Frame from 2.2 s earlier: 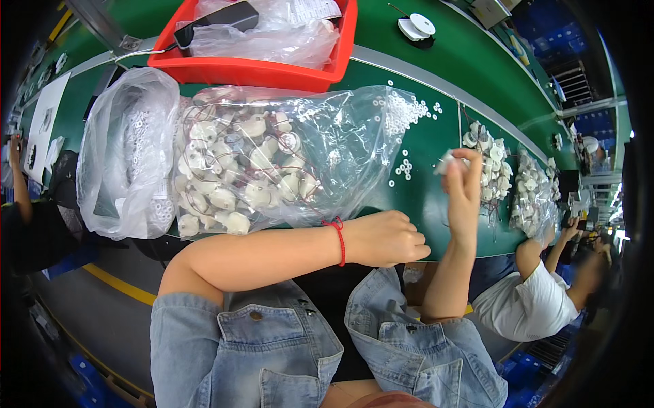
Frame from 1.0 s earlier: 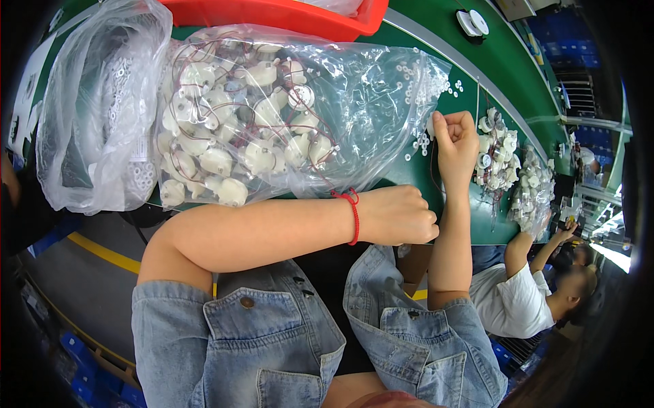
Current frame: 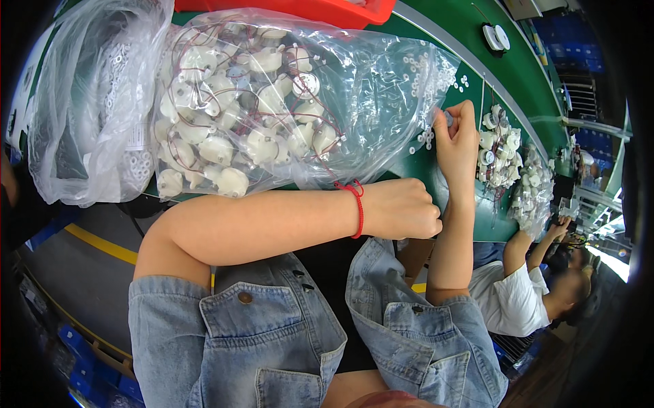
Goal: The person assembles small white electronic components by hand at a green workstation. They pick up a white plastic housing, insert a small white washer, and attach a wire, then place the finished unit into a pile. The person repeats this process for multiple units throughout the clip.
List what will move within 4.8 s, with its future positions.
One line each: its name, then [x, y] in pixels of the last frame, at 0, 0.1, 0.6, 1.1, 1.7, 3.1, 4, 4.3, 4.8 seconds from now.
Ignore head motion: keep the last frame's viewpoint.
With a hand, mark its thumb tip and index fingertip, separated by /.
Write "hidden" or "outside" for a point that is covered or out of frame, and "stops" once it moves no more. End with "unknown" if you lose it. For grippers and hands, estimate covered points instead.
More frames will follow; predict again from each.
small white motor with wires: [445, 120] [444, 122] [452, 121] [531, 162] hidden hidden hidden hidden hidden
small white motor with wires: hidden hidden hidden hidden hidden [438, 170] [505, 160] [495, 147] [442, 137]
left hand: [415, 223]/[414, 220] [416, 224]/[414, 222] [406, 224]/[412, 221] [404, 220]/[420, 218] [404, 219]/[407, 216] [401, 231]/[403, 230] [443, 159]/[454, 152] [429, 191]/[442, 187] [404, 218]/[410, 216]
right hand: [434, 108]/[450, 118] [434, 112]/[450, 121] [465, 111]/[460, 125] [528, 147]/[525, 157] [457, 131]/[462, 118] [430, 187]/[445, 153] [503, 163]/[510, 149] [512, 157]/[502, 134] [448, 133]/[446, 134]

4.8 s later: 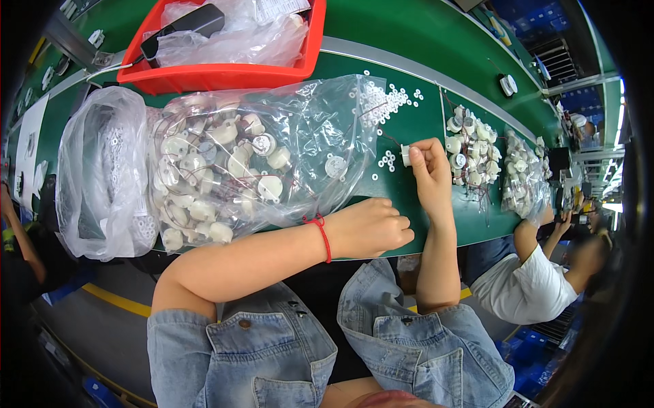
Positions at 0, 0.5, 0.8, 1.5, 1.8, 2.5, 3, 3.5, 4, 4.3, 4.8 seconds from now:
small white motor with wires: [409, 155] [429, 162] [440, 176] [409, 134] [409, 155] [407, 151] [405, 150] [408, 151] [400, 152] [468, 155] [496, 148]
left hand: [389, 239]/[393, 236] [415, 214]/[434, 186] [419, 199]/[416, 172] [405, 196]/[397, 191] [403, 205]/[393, 204] [395, 209]/[392, 206] [395, 207]/[392, 205] [396, 209]/[392, 207] [394, 209]/[381, 211] [405, 210]/[395, 201] [399, 217]/[389, 216]
right hand: [413, 150]/[413, 151] [445, 148]/[430, 147] [460, 176]/[436, 163] [409, 136]/[408, 127] [411, 154]/[411, 145] [408, 144]/[415, 149] [406, 143]/[414, 147] [399, 148]/[415, 150] [393, 148]/[409, 150] [469, 145]/[465, 149] [488, 136]/[498, 138]

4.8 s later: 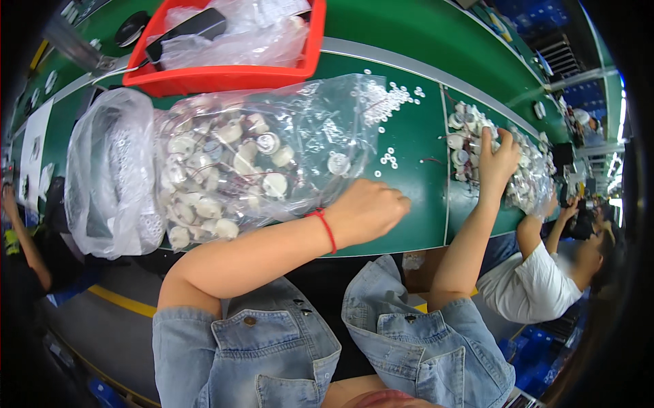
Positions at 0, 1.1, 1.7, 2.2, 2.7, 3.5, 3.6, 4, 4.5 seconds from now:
small white motor with wires: [338, 163] [437, 209] [426, 184] [407, 162] [407, 159] [405, 159] [407, 160] [406, 163] [402, 165]
left hand: [400, 212]/[390, 211] [422, 237]/[445, 176] [421, 209]/[418, 221] [418, 216]/[398, 217] stops
right hand: [486, 128]/[497, 130] [438, 226]/[443, 194] [426, 196]/[433, 175] [417, 155]/[417, 161] [418, 153]/[415, 149] [414, 156]/[416, 155] [416, 153]/[418, 154] [412, 153]/[417, 159] [408, 154]/[415, 161]

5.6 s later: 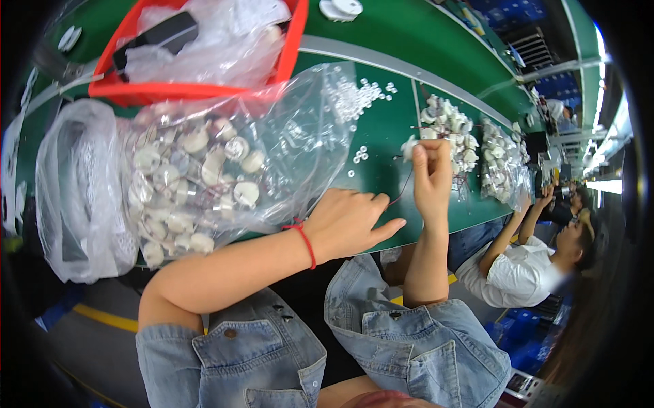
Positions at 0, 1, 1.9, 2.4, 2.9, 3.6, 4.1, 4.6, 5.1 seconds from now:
red plastic bin: [202, 49] [202, 49] [182, 51] [181, 47] [175, 44] stops
white round housing assembly with wire: [340, 8] [340, 8] [340, 8] [340, 8] [409, 37] [411, 34] [414, 35] outside [28, 132]
left hand: [394, 221]/[374, 212] [381, 216]/[368, 212] [381, 216]/[370, 210] [375, 211]/[368, 205] [374, 226]/[372, 222] [372, 228]/[371, 223] [377, 228]/[374, 223] [378, 226]/[375, 218] [392, 209]/[391, 204]
right hand: [416, 146]/[420, 147] [371, 83]/[369, 77] [272, 50]/[283, 26] [278, 32]/[290, 18] [401, 38]/[432, 27] [396, 40]/[419, 36] [397, 38]/[431, 25] outside unknown

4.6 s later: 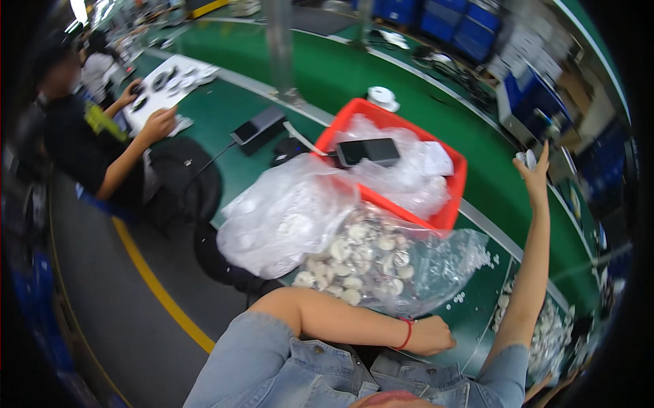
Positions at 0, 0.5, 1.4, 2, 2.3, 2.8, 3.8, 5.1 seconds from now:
white round housing assembly with wire: [526, 160] [242, 110] [227, 129] [217, 143] [217, 143] hidden hidden hidden
small white motor with wires: [407, 270] [407, 270] [407, 270] [407, 270] [415, 277] [428, 287] [472, 304] [468, 302]
left hand: [440, 349]/[440, 344] [453, 344]/[454, 340] [442, 348]/[442, 345] [441, 350]/[442, 345] [443, 348]/[450, 343] [440, 349]/[444, 345] [435, 348]/[432, 344] [435, 349]/[433, 345]
right hand: [514, 161]/[543, 139] [246, 134]/[241, 68] [283, 172]/[272, 120] [434, 289]/[431, 280] [406, 281]/[413, 259] [423, 297]/[437, 278] [479, 302]/[476, 296] [470, 297]/[474, 298]

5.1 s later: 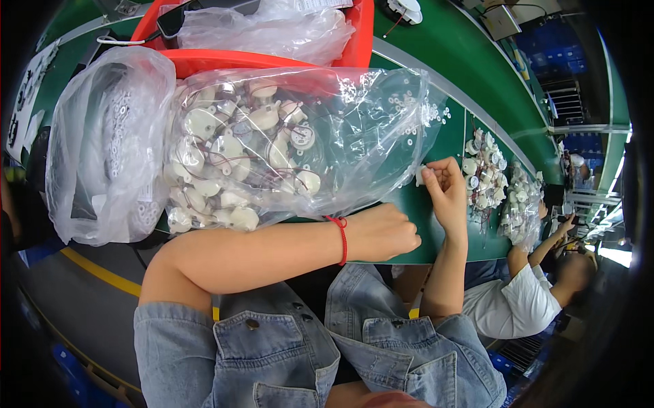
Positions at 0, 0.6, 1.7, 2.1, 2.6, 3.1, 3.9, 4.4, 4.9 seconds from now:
small white motor with wires: [423, 175] [424, 178] [515, 172] hidden hidden hidden hidden hidden hidden
small white motor with wires: [301, 137] [301, 137] [301, 137] [301, 137] [308, 139] [441, 171] [429, 234] [426, 186] [431, 189]
left hand: [399, 245]/[394, 240] [398, 245]/[395, 240] [398, 244]/[398, 239] [395, 245]/[393, 240] [407, 246]/[411, 239] [396, 246]/[398, 241] [400, 159]/[412, 184] [415, 258]/[429, 250] [412, 251]/[429, 244]
right hand: [423, 169]/[429, 169] [420, 173]/[434, 172] [508, 166]/[511, 171] [475, 158]/[474, 155] [306, 159]/[308, 122] [428, 183]/[446, 156] [423, 248]/[427, 223] [419, 188]/[436, 176] [429, 192]/[435, 183]

